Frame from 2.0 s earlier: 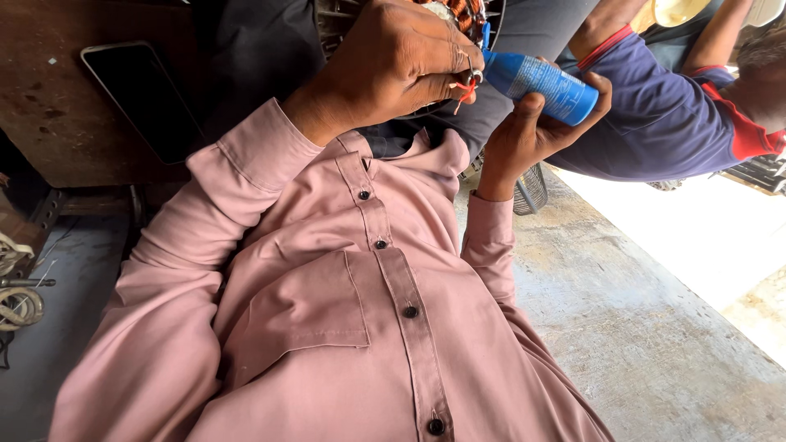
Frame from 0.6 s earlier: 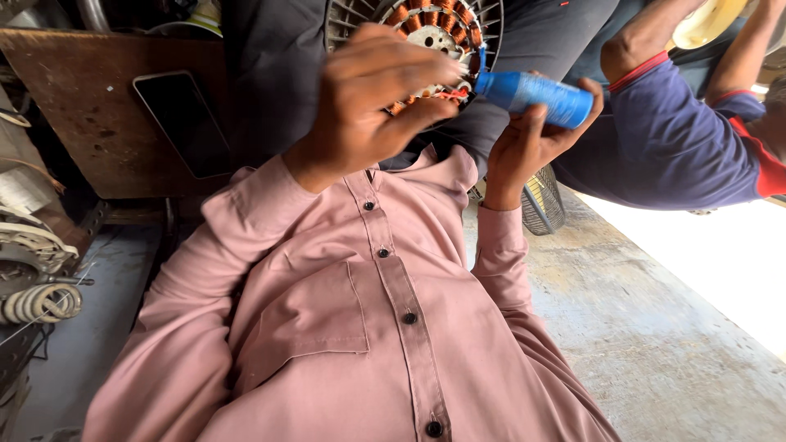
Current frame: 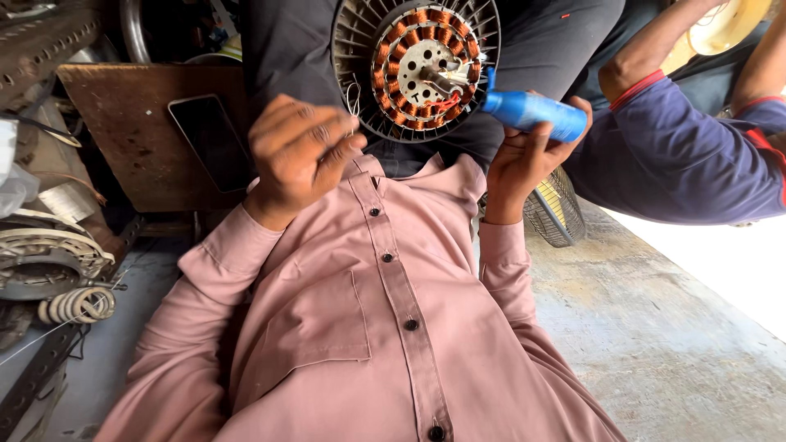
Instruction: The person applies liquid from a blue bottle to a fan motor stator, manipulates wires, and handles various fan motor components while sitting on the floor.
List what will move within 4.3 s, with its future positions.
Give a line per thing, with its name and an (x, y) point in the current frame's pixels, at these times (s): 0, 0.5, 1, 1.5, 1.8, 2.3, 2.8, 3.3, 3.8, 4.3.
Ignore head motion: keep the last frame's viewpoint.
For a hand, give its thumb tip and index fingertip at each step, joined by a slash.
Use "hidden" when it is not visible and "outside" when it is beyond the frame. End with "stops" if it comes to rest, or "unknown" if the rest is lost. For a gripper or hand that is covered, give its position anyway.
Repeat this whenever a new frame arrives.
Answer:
blue plastic bottle: (537, 114) (587, 90) (614, 116) (641, 89) (622, 32) (599, 3) (617, 16) (630, 62) (604, 109) (574, 136)
copper-wound fan stator with pale center: (426, 69) (426, 69) (419, 63) (466, 63) (447, 77) (465, 85) (475, 68) (472, 67) (470, 61) (476, 49)
left hand: (366, 140)/(354, 118) (405, 195)/(399, 194) (419, 102)/(427, 84) (464, 84)/(456, 76) (470, 101)/(471, 77) (458, 81)/(467, 30) (457, 81)/(453, 43) (464, 95)/(442, 30) (461, 86)/(448, 34) (462, 78)/(454, 34)
right hand: (549, 127)/(579, 101) (613, 104)/(574, 71) (645, 131)/(613, 90) (693, 111)/(669, 64) (667, 42)/outside (612, 20)/outside (617, 39)/outside (624, 87)/(726, 17) (602, 133)/(691, 74) (566, 165)/(658, 100)

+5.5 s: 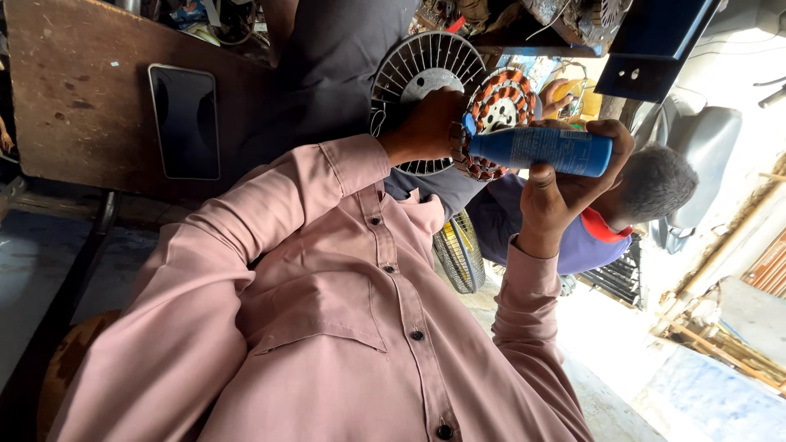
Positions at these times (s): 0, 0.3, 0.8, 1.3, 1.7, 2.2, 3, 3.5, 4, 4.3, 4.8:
blue plastic bottle: (544, 150) (547, 132) (566, 102) (592, 89) (604, 97) (598, 126) (580, 162) (565, 179) (551, 173) (548, 165) (551, 141)
right hand: (538, 172)/(600, 128) (542, 156)/(611, 105) (556, 129)/(626, 78) (583, 109)/(649, 70) (599, 112)/(661, 78) (592, 140)/(645, 112) (577, 178)/(632, 149) (562, 196)/(618, 172) (545, 196)/(606, 162) (540, 190)/(606, 149) (544, 165)/(614, 117)

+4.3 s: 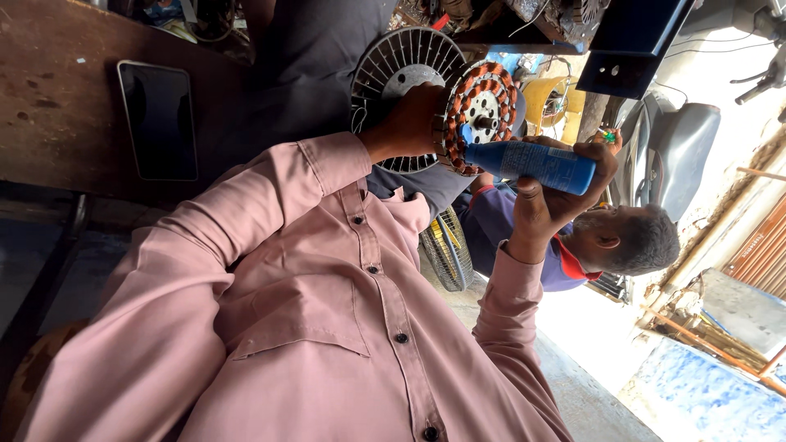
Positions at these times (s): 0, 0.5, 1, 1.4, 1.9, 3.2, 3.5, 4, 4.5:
blue plastic bottle: (533, 165) (536, 140) (547, 118) (561, 101) (571, 102) (571, 80) (579, 102) (582, 114) (543, 160)
copper-wound fan stator with pale center: (479, 118) (480, 117) (481, 123) (478, 123) (478, 121) (482, 123) (480, 121) (479, 119) (458, 100)
left hand: (467, 145)/(464, 122) (466, 148)/(460, 123) (465, 146)/(459, 128) (465, 147)/(454, 129) (463, 145)/(455, 126) (466, 145)/(457, 131) (465, 144)/(459, 127) (466, 141)/(468, 121) (441, 125)/(455, 92)
right hand: (526, 189)/(588, 148) (530, 164)/(596, 117) (539, 140)/(610, 96) (553, 121)/(620, 77) (566, 118)/(627, 82) (563, 102)/(629, 58) (571, 117)/(630, 83) (586, 121)/(631, 99) (573, 178)/(563, 154)

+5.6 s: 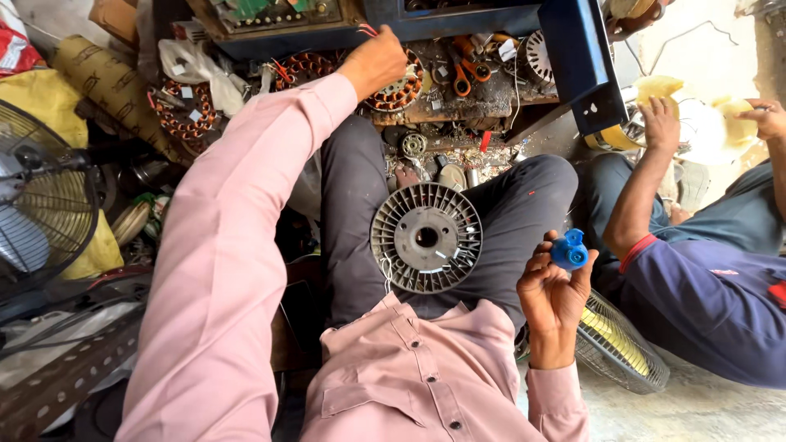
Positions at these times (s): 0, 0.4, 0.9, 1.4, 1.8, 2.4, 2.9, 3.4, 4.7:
blue plastic bottle: (569, 252) (570, 253) (561, 248) (573, 248) (570, 249) (555, 249) (565, 252) (560, 246) (496, 246)
copper-wound fan stator with pale center: (393, 81) (408, 76) (411, 78) (405, 77) (405, 77) (405, 77) (405, 77) hidden hidden
copper-wound fan stator with gray center: (302, 69) (302, 69) (302, 69) (302, 69) (316, 83) (317, 106) (417, 226) (426, 230) (424, 227)
left hand: (387, 69)/(377, 64) (399, 65)/(388, 58) (409, 54)/(411, 38) unknown
right hand: (600, 253)/(553, 235) (601, 254)/(555, 233) (592, 248)/(548, 229) (600, 249)/(554, 231) (598, 250)/(551, 233) (585, 250)/(540, 236) (597, 255)/(553, 235) (591, 251)/(556, 231) (493, 250)/(528, 234)

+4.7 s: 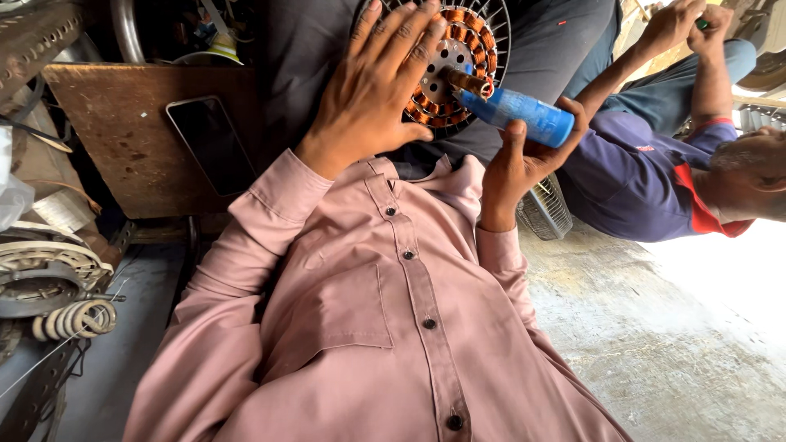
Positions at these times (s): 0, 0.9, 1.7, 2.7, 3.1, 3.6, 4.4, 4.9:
blue plastic bottle: (521, 115) (525, 105) (533, 100) (536, 93) (532, 92) (530, 91) (539, 69) (541, 57)
copper-wound fan stator with gray center: (445, 66) (438, 67) (439, 68) (433, 51) (431, 47) (433, 49) (435, 65) (431, 82)
left hand: (429, 133)/(439, 19) (394, 46)/(407, 12) (393, 46)/(408, 17) (471, 96)/(462, 64) (471, 84)/(465, 58) (467, 85)/(468, 52) (389, 94)/(382, 30) (404, 129)/(392, 83)
right hand: (521, 122)/(565, 108) (523, 118)/(571, 94) (531, 109)/(581, 89) (534, 102)/(581, 77) (517, 101)/(573, 71) (519, 101)/(573, 68) (532, 83)/(587, 47) (533, 74)/(594, 32)

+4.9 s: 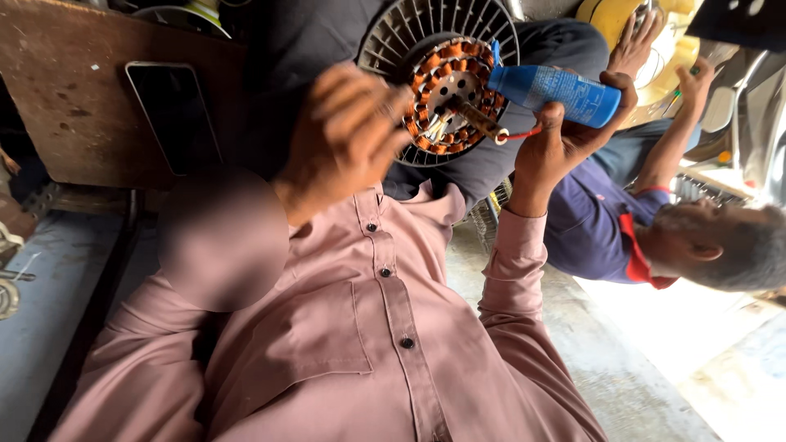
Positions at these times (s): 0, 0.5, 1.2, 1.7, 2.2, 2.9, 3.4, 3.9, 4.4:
blue plastic bottle: (558, 93) (543, 89) (540, 89) (538, 86) (533, 85) (580, 70) (596, 95) (576, 118) (575, 123)
copper-wound fan stator with gray center: (453, 96) (448, 101) (458, 106) (469, 106) (469, 106) (469, 106) (480, 77) (470, 70) (473, 69)
left hand: (413, 139)/(414, 89) (524, 162)/(544, 138) (524, 177)/(544, 160) (505, 213)/(512, 207) (449, 192)/(454, 183) (447, 156)/(456, 140) (492, 149)/(521, 108) (497, 146)/(511, 122) (498, 146)/(510, 124)
right hand: (551, 109)/(610, 80) (542, 90)/(604, 68) (520, 114)/(587, 78) (529, 105)/(606, 61) (525, 114)/(601, 54) (572, 98)/(648, 44) (588, 117)/(655, 80) (572, 132)/(625, 108) (572, 135)/(623, 112)

